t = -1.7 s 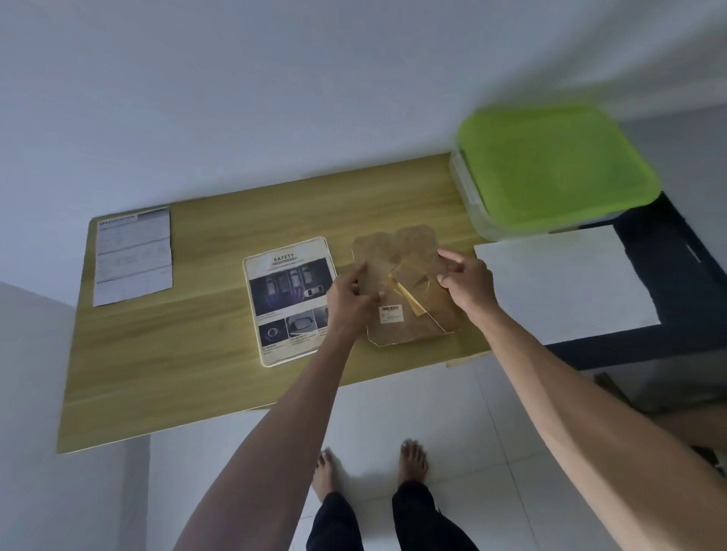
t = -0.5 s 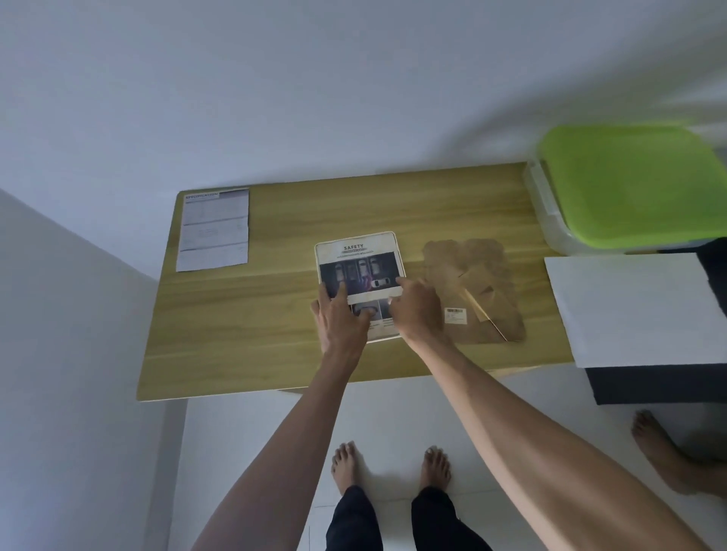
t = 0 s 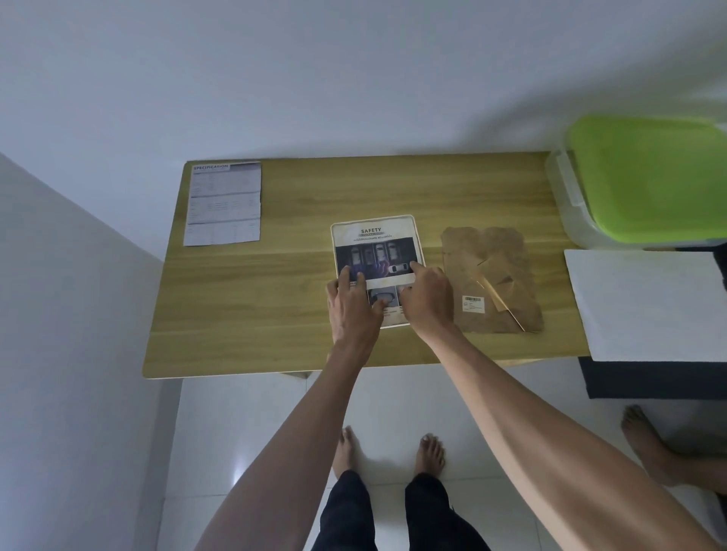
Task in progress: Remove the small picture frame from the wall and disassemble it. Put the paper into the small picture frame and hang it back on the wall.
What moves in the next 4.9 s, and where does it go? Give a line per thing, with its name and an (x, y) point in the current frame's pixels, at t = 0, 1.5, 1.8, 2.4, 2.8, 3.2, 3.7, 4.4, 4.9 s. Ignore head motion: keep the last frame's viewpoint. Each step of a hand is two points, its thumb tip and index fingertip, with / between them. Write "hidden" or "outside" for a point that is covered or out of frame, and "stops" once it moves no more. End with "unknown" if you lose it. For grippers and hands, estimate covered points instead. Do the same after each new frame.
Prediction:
safety leaflet with dark car pictures: (378, 270) (381, 264) (393, 251) (554, 296) (592, 304) (586, 302) (609, 303) stops
left hand: (383, 296)/(357, 273) (382, 295)/(355, 263) (366, 266)/(349, 239) (545, 304)/(528, 264) (587, 305)/(575, 276) (583, 304)/(574, 278) (540, 266)/(527, 255) (211, 235)/(192, 228) (214, 217)/(190, 206)
right hand: (405, 284)/(413, 262) (416, 277)/(401, 246) (429, 270)/(425, 229) (610, 298)/(614, 273) (655, 306)/(656, 282) (651, 302)/(651, 282) (595, 285)/(589, 268) (291, 235)/(294, 210) (244, 219)/(243, 200)

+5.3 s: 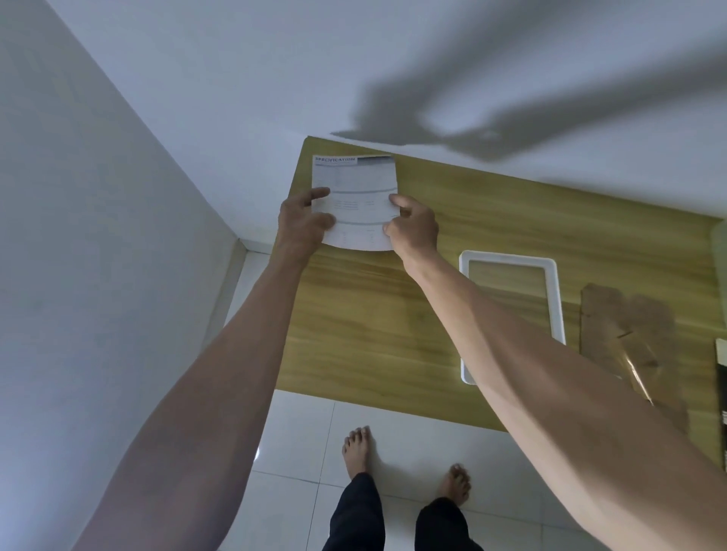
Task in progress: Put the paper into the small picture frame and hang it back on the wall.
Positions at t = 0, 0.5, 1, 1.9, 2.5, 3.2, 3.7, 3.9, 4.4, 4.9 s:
brown frame backing board: (632, 352) (632, 352) (632, 352) (632, 352) (638, 361) (558, 326) (517, 327) (515, 326) (511, 320) (513, 319)
specification sheet with truck photo on reverse: (356, 202) (466, 255) (511, 320) (516, 323) (516, 323) (516, 323) hidden hidden hidden hidden
left hand: (330, 223)/(327, 196) (439, 276)/(437, 247) (490, 340)/(479, 307) (577, 344)/(558, 314) (635, 360)/(605, 324) (538, 323)/(512, 286) (502, 327)/(474, 294) (502, 327)/(476, 295) (496, 322)/(473, 287) (484, 356)/(472, 285)
right hand: (394, 231)/(395, 199) (513, 296)/(512, 253) (568, 357)/(560, 312) (618, 352)/(623, 313) (665, 372)/(675, 343) (582, 334)/(597, 292) (543, 334)/(558, 296) (540, 334)/(555, 296) (540, 323)/(556, 291) (545, 364)/(557, 297)

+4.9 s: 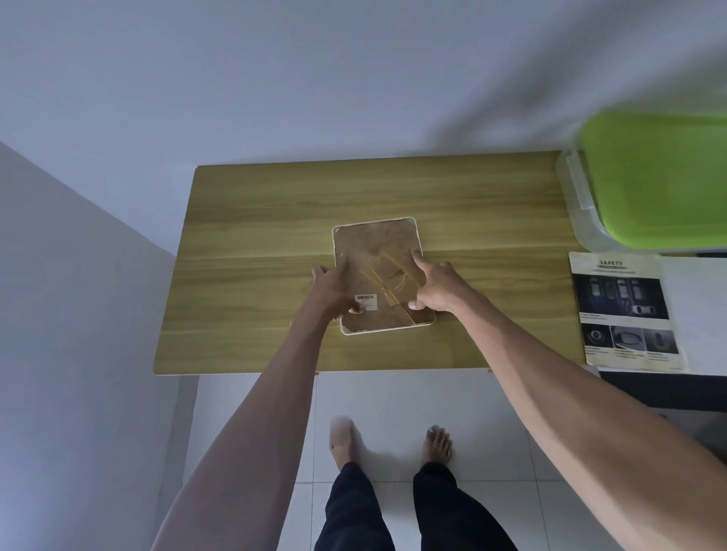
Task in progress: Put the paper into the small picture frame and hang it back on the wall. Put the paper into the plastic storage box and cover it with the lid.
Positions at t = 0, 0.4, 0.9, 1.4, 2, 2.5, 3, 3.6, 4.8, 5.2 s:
brown frame backing board: (382, 275) (381, 275) (384, 274) (395, 211) hidden hidden hidden hidden hidden hidden
small white picture frame: (382, 275) (381, 275) (384, 274) (400, 210) (392, 206) (413, 175) outside hidden hidden hidden
specification sheet with truck photo on reverse: hidden hidden hidden hidden (391, 206) (413, 175) outside hidden hidden hidden
left hand: (360, 311)/(344, 255) (360, 311)/(345, 255) (362, 312)/(343, 270) (398, 247)/(345, 213) (361, 220)/(354, 166) (357, 180)/(358, 115) outside unknown
right hand: (412, 306)/(416, 248) (412, 304)/(416, 247) (416, 293)/(421, 254) (413, 218)/(428, 147) (422, 204)/(425, 166) (478, 181)/(473, 133) outside unknown

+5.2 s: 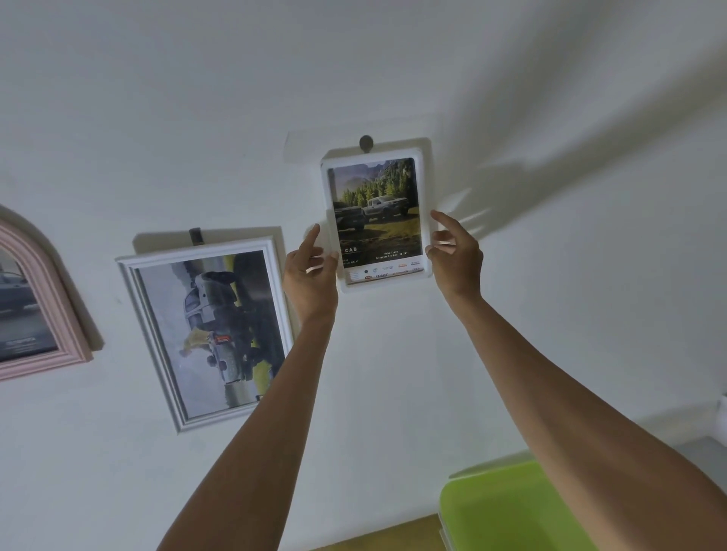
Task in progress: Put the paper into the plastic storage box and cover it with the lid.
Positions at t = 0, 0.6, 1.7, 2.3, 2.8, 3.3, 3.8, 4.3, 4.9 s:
green plastic lid: (505, 511) (505, 511) (539, 545) (478, 544) outside outside stops
left hand: (331, 249)/(315, 227) (375, 426)/(370, 411) outside/(454, 517) outside/(389, 518) outside outside outside outside outside
right hand: (431, 250)/(434, 216) (497, 415)/(486, 381) (607, 541)/(616, 512) (554, 547)/(555, 503) outside outside outside outside outside

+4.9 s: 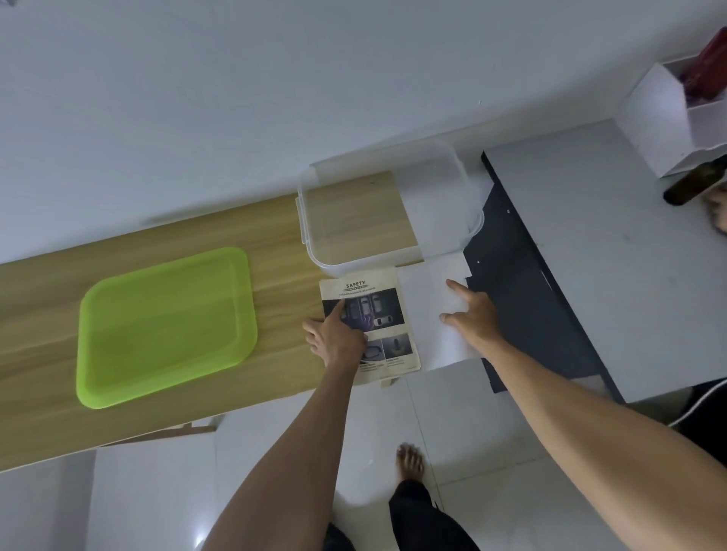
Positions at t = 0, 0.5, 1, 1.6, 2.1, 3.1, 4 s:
safety leaflet with dark car pictures: (370, 324) (371, 327) (356, 325) (349, 212) (355, 224) (373, 221) (373, 221)
blank white paper sheet: (429, 314) (429, 318) (422, 329) (413, 204) (410, 213) stops
left hand: (358, 341)/(344, 301) (359, 343)/(343, 308) (332, 353)/(322, 305) (322, 224)/(319, 186) (331, 224)/(326, 199) (173, 256)/(157, 241) (108, 354)/(73, 329)
right hand: (442, 319)/(447, 283) (445, 324)/(448, 287) (444, 330)/(454, 286) (437, 202)/(455, 164) (425, 207)/(440, 178) (273, 219)/(277, 194) (218, 317)/(231, 278)

